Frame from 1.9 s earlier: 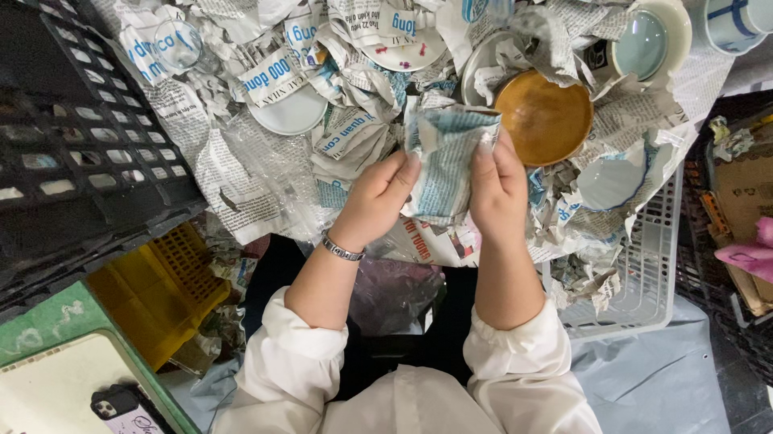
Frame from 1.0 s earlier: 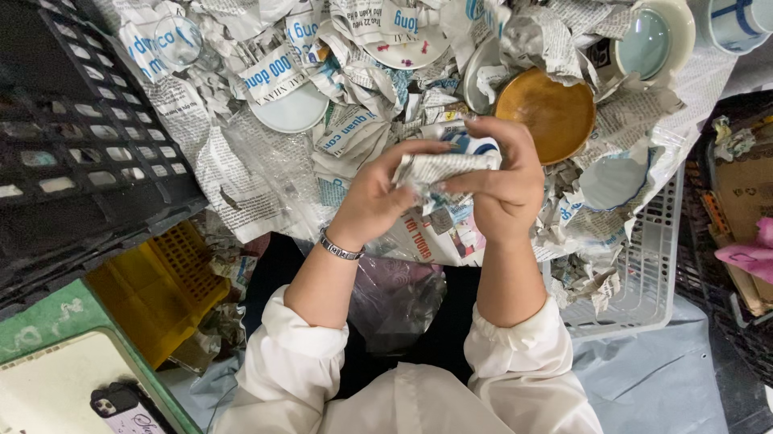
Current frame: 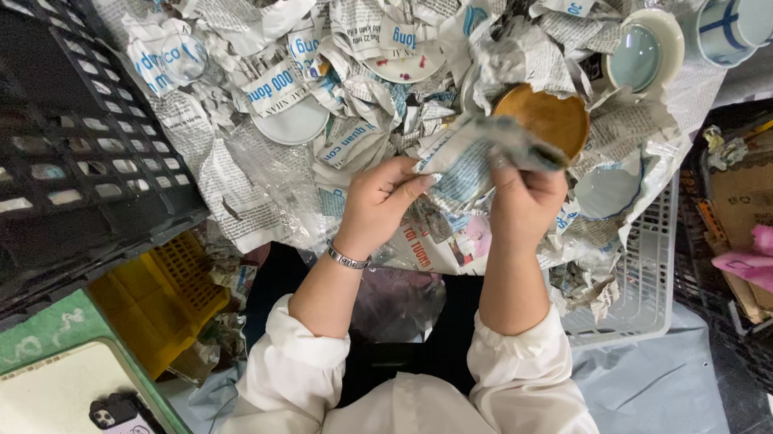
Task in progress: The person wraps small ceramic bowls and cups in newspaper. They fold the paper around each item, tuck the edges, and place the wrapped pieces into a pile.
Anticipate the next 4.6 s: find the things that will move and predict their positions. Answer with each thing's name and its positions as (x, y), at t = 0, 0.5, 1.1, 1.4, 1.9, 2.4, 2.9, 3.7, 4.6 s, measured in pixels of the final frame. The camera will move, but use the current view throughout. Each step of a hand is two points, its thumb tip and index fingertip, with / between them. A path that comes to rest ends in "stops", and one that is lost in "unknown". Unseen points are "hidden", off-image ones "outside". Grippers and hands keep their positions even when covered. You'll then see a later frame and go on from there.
bunch of folded newspaper pieces: (483, 159) (434, 170) (367, 170) (354, 154) (347, 156) (344, 174) (341, 175) (347, 181) (343, 171)
small white ceramic bowl: (290, 113) (290, 113) (290, 113) (290, 113) (290, 113) (290, 113) (290, 116) (304, 132) (292, 129)
left hand: (427, 182)/(424, 173) (424, 196)/(417, 169) (359, 176)/(337, 155) (337, 167)/(324, 143) (343, 167)/(331, 150) (310, 141)/(299, 186) (275, 134)/(295, 154) (314, 150)/(291, 193) (330, 151)/(291, 167)
right hand: (496, 160)/(511, 140) (469, 181)/(453, 164) (399, 199)/(387, 175) (350, 233)/(358, 175) (344, 208)/(348, 163) (337, 221)/(341, 163) (339, 219)/(334, 165) (356, 227)/(353, 174) (336, 208)/(337, 153)

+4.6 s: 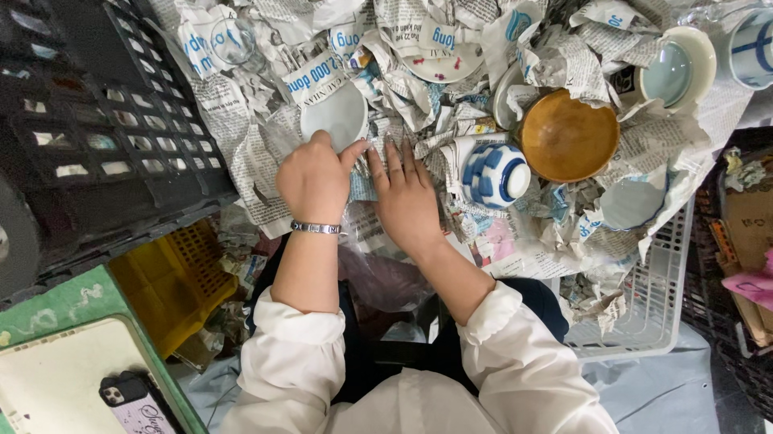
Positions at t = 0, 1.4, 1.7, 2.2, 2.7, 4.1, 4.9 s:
bunch of folded newspaper pieces: (377, 163) (384, 186) (382, 193) (401, 220) (416, 255) (423, 138) (388, 125)
small white ceramic bowl: (333, 117) (342, 125) (347, 122) (350, 119) (363, 123) stops
left hand: (367, 142)/(327, 155) (354, 149)/(325, 186) (360, 152)/(337, 159) (360, 162)/(337, 154) (355, 188)/(341, 175) (418, 169)/(404, 131) (367, 142)/(358, 112)
right hand: (366, 200)/(374, 144) (409, 212)/(381, 179) (402, 232)/(375, 193) (443, 239)/(408, 213) (447, 242)/(425, 217) (512, 167)/(539, 111) (474, 174)/(492, 140)

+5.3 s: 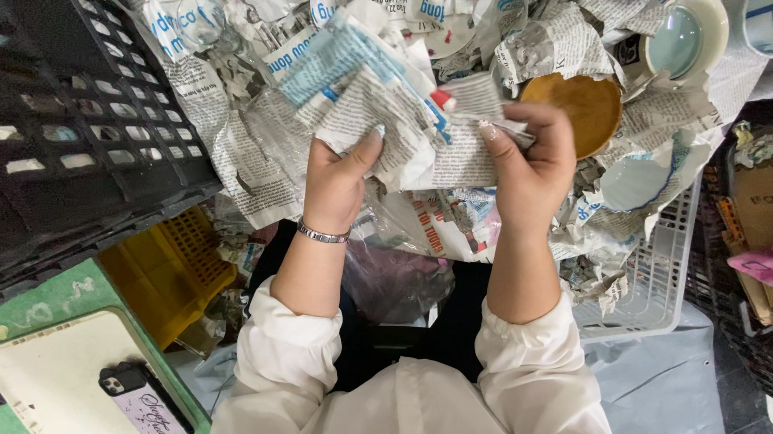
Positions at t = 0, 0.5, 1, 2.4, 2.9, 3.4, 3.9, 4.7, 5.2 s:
bunch of folded newspaper pieces: (384, 111) (391, 123) (346, 94) (421, 172) (441, 166) (433, 146) (418, 165) (451, 149) (436, 174)
left hand: (374, 136)/(367, 104) (387, 148)/(384, 112) (337, 115)/(342, 91) (434, 203)/(438, 153) (384, 206)/(391, 84) (381, 183)/(380, 107) (400, 178)/(408, 108) (420, 186)/(393, 105) (427, 205)/(427, 160)
right hand: (484, 131)/(511, 106) (497, 129)/(518, 101) (517, 128)/(533, 97) (418, 203)/(482, 85) (460, 177)/(476, 148) (422, 186)/(415, 174) (431, 182)/(417, 167) (472, 172)/(589, 91) (453, 205)/(501, 101)

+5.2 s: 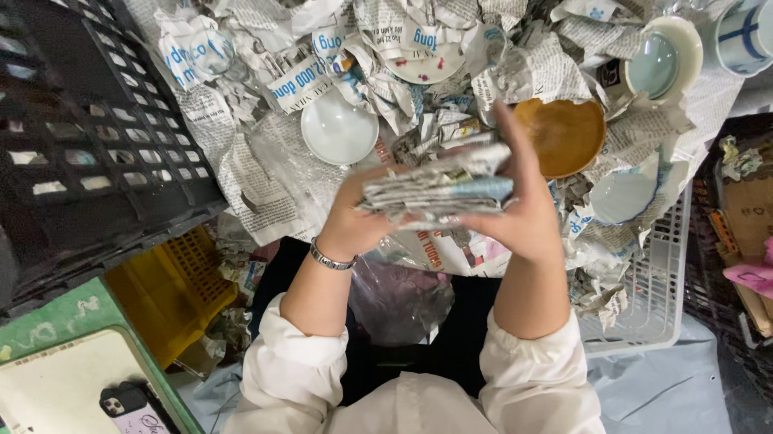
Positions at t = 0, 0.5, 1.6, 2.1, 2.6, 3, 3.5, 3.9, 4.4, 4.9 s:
bunch of folded newspaper pieces: (437, 189) (400, 148) (382, 113) (430, 139) (402, 221) (369, 192) (366, 193) (359, 185) (354, 200) (356, 193)
large newspaper sheet with blue and black headlines: hidden hidden (554, 172) (577, 117) (471, 280) (353, 282) stops
left hand: (429, 219)/(428, 176) (366, 163)/(355, 138) (371, 136)/(361, 117) (426, 162)/(420, 124) (391, 226)/(388, 210) (362, 189)/(343, 176) (349, 161)/(330, 152) (310, 128)/(310, 157) (328, 145)/(323, 173) (316, 136)/(318, 159)
right hand: (453, 219)/(496, 122) (510, 171)/(504, 137) (512, 219)/(536, 199) (515, 162)/(633, 125) (495, 250)/(468, 222) (357, 272)/(341, 219) (364, 233)/(372, 203) (375, 223)/(368, 207) (375, 212)/(372, 186) (364, 219)/(364, 181)

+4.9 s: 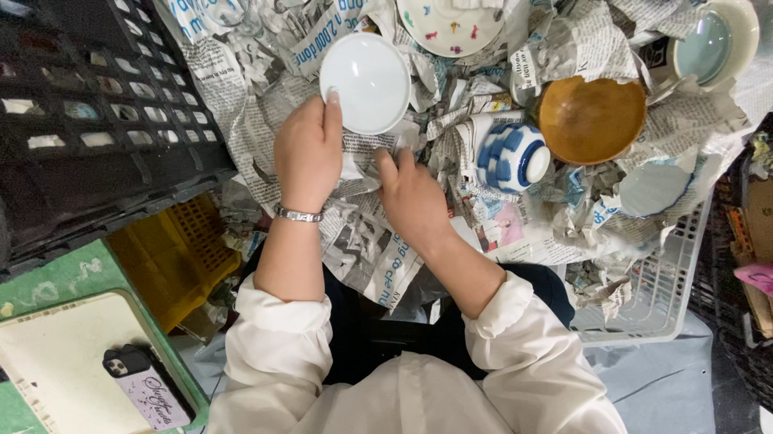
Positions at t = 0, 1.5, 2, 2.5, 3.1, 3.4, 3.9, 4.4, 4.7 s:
small white ceramic bowl: (365, 83) (391, 78) stops
large newspaper sheet with blue and black headlines: (372, 247) (461, 165) (443, 189) (435, 133) (448, 181) (447, 163) (447, 164) (486, 187) (481, 171)
left hand: (334, 93)/(334, 120) (418, 134)/(375, 61) (364, 96)/(367, 121) (352, 98)/(367, 119) (375, 106)/(384, 120) (394, 111)/(398, 94) (398, 122)/(382, 86) (415, 151)/(421, 133) (410, 131)/(406, 85)
right hand: (379, 188)/(382, 147) (504, 156)/(516, 126) (490, 182)/(500, 111) (552, 115)/(547, 88) (481, 159)/(486, 117) (524, 120)/(513, 113) (494, 157)/(506, 124) (530, 162)/(526, 141) (536, 163)/(520, 150)

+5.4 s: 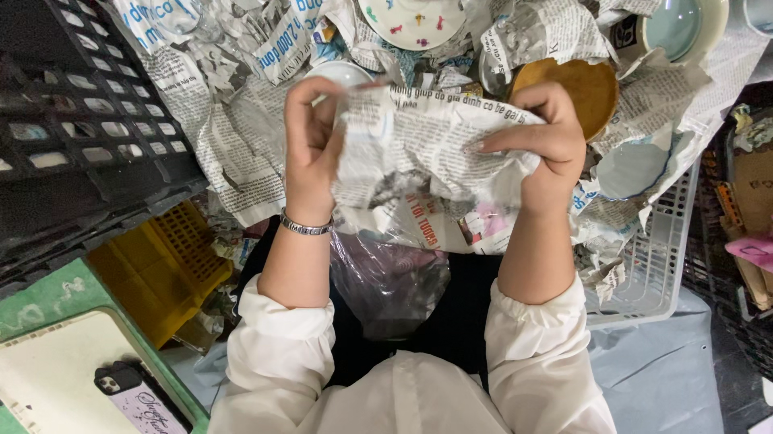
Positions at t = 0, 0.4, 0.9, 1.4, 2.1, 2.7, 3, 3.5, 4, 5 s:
large newspaper sheet with blue and black headlines: (429, 151) (452, 128) (469, 120) (456, 77) (446, 75) (459, 68) (443, 63) (442, 70) stops
left hand: (354, 118)/(343, 97) (376, 171)/(383, 102) (393, 138)/(382, 102) (407, 159)/(359, 74) (416, 164)/(314, 70) (412, 142)/(332, 78) (400, 137)/(305, 74) (398, 140)/(301, 83) (406, 153)/(333, 75) (414, 143)/(397, 111)
right hand: (493, 151)/(488, 140) (508, 135)/(506, 136) (610, 122)/(584, 75) (498, 132)/(510, 105) (499, 120)/(500, 104) (461, 125)/(479, 105) (456, 131)/(479, 98) (486, 112)/(483, 103) (491, 115)/(503, 91) (453, 122)/(465, 96)

